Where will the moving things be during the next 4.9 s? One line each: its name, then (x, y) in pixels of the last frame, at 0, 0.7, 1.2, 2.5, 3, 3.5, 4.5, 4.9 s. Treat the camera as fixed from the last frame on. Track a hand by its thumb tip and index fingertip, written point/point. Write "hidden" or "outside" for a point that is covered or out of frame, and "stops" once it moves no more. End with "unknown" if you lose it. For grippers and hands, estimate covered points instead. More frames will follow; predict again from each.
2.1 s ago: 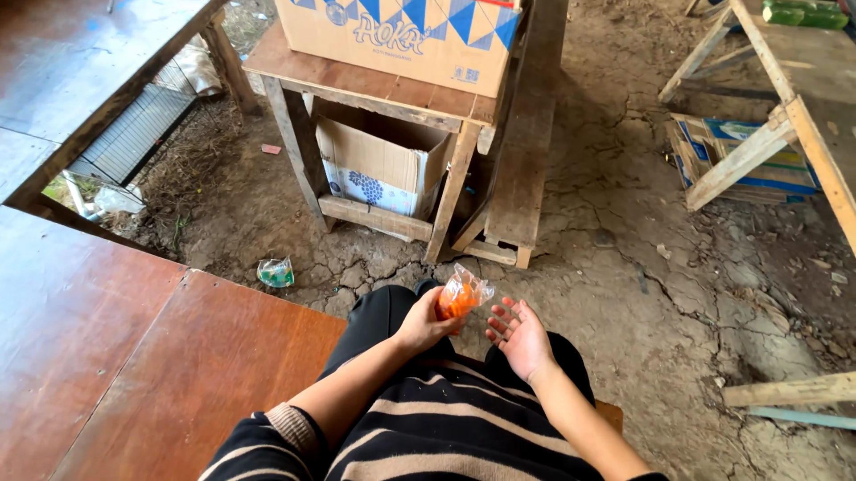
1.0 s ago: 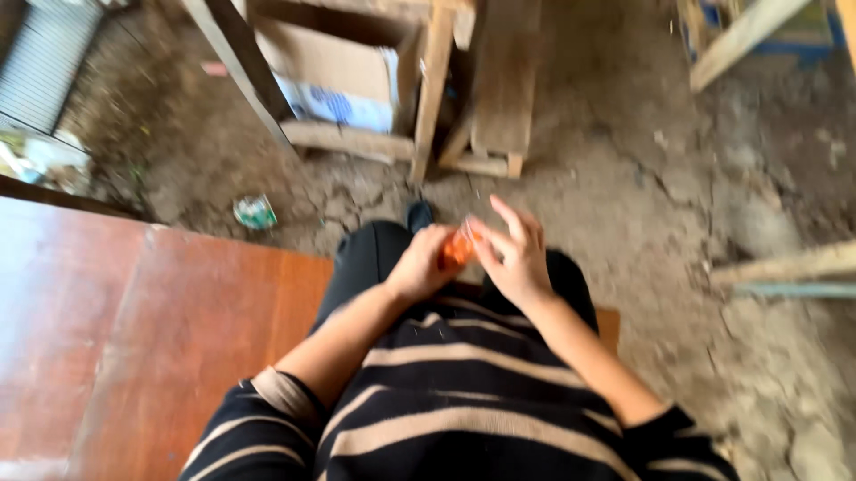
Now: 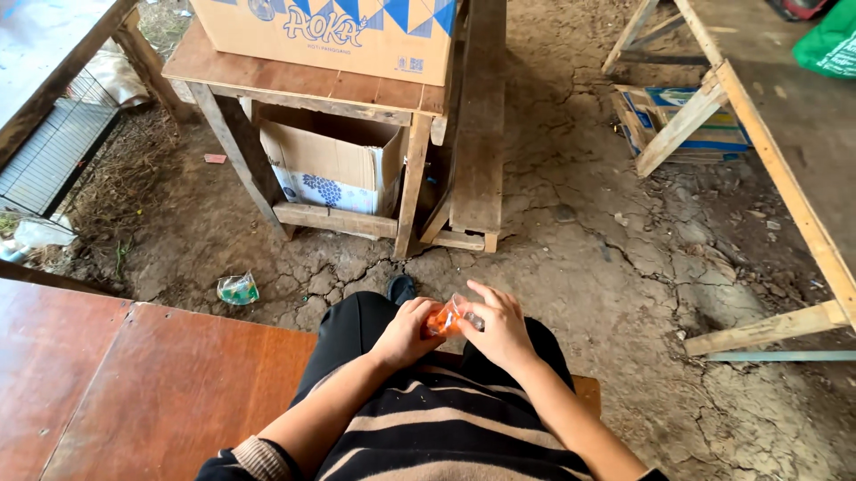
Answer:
clear plastic bag of orange snacks: (445, 318) (440, 313) (431, 302) stops
orange snack chip: hidden (464, 307) (514, 123) (787, 466) (608, 77) (622, 161) outside (658, 478)
right hand: (462, 324)/(463, 314) (474, 311)/(473, 301) (531, 140)/(518, 128) (831, 445)/(786, 415) (611, 94)/(598, 72) outside outside (687, 480)/(650, 465)

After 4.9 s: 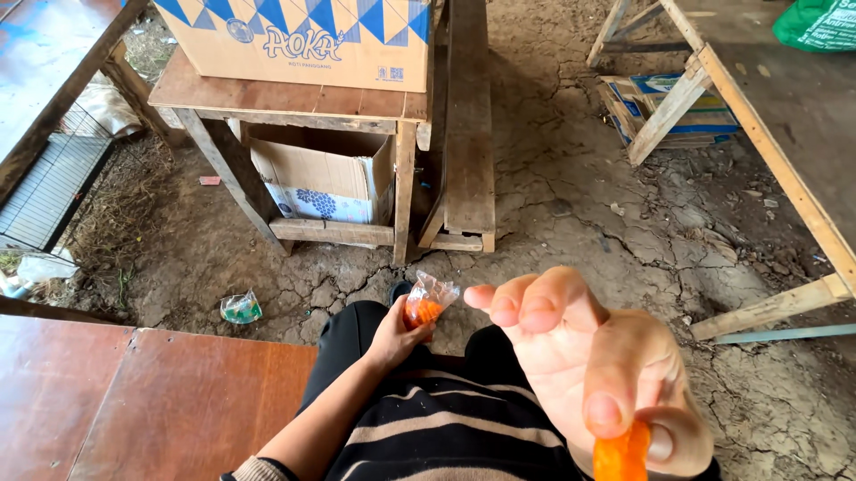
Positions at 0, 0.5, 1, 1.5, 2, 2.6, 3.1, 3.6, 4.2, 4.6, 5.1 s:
orange snack chip: (621, 452) (603, 463) hidden hidden hidden hidden hidden hidden hidden hidden hidden
right hand: (648, 452)/(613, 440) (623, 468)/(588, 452) (565, 422)/(554, 468) (492, 292)/(484, 296) (492, 288)/(481, 289) stops

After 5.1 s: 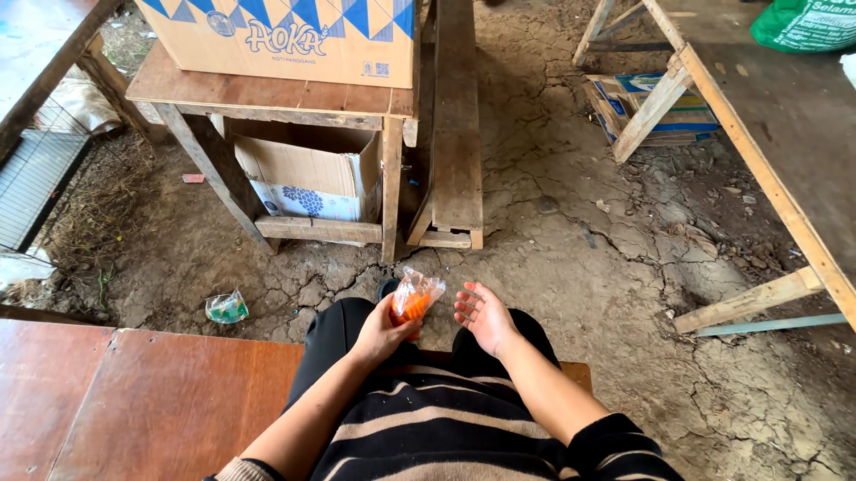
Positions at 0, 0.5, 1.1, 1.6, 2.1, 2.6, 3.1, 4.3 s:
clear plastic bag of orange snacks: (413, 298) (414, 299) (410, 297) (423, 312) stops
right hand: (479, 285)/(467, 286) (478, 286)/(465, 287) (458, 287)/(461, 264) (438, 305)/(432, 295) (446, 314)/(444, 300) (446, 316)/(441, 301) (440, 320)/(440, 307) (441, 313)/(444, 302)

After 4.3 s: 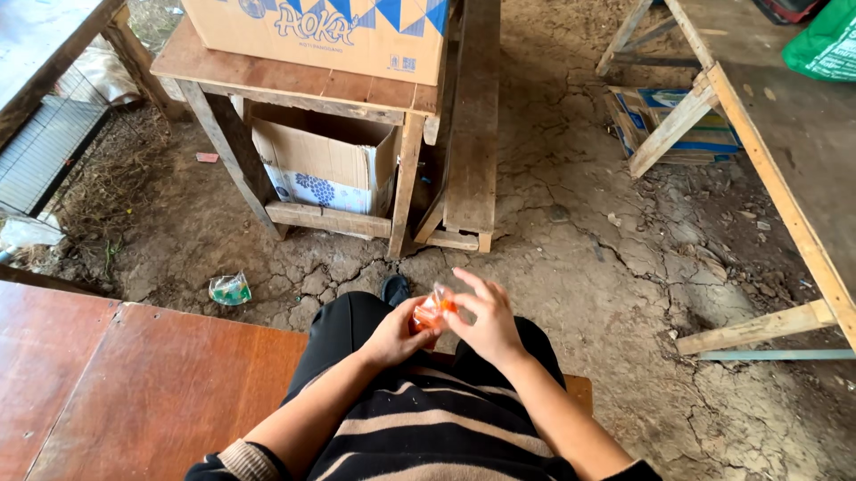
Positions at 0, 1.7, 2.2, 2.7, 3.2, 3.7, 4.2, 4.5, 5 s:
clear plastic bag of orange snacks: (429, 313) (423, 304) (417, 301) (413, 295) stops
left hand: (437, 335)/(433, 304) (427, 322)/(424, 297) (427, 320)/(424, 295) (419, 306)/(415, 285) (419, 306)/(408, 278) stops
right hand: (449, 315)/(453, 305) (545, 438)/(550, 469) (544, 354)/(480, 323) (496, 278)/(471, 272) stops

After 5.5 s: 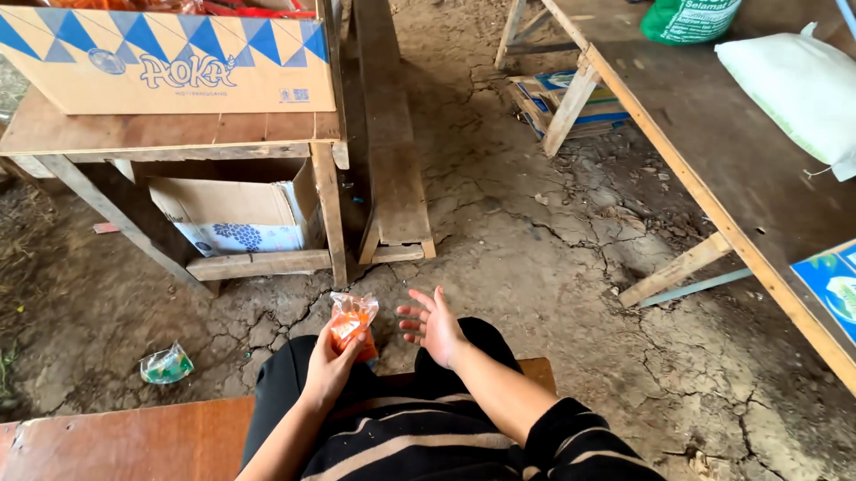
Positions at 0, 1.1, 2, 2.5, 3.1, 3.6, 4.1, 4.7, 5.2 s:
left hand: (361, 336)/(351, 314) (364, 337)/(355, 314) (365, 338)/(356, 315) (365, 339)/(357, 317) (366, 337)/(356, 315) (369, 341)/(359, 317) (371, 342)/(361, 317) (379, 352)/(357, 310) (372, 346)/(361, 318)

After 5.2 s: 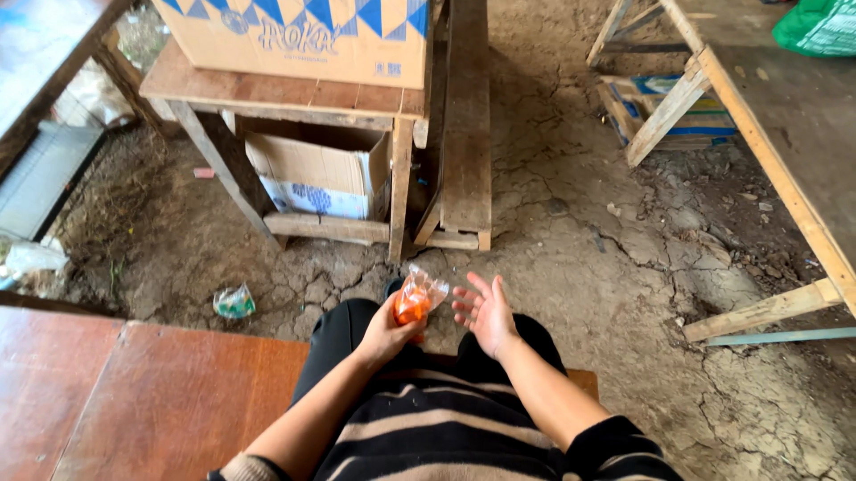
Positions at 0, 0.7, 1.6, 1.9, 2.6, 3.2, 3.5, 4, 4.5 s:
clear plastic bag of orange snacks: (415, 299) (426, 309) (432, 317) (434, 324) (429, 314) (426, 308) (427, 311) (419, 305) (416, 290)
orange snack chip: hidden hidden hidden hidden (452, 300) (550, 439) hidden hidden hidden
left hand: (424, 318)/(417, 289) (433, 329)/(422, 296) (437, 337)/(435, 307) (436, 342)/(436, 312) (436, 334)/(428, 302) (429, 330)/(424, 297) (430, 333)/(425, 301) (427, 325)/(421, 299) (424, 307)/(414, 283)
right hand: (500, 275)/(470, 273) (454, 308)/(447, 305) (445, 319)/(446, 305) (442, 320)/(446, 314) (459, 301)/(461, 295) (564, 407)/(529, 401) (613, 465)/outside (544, 301)/(510, 287) (482, 290)/(460, 296)

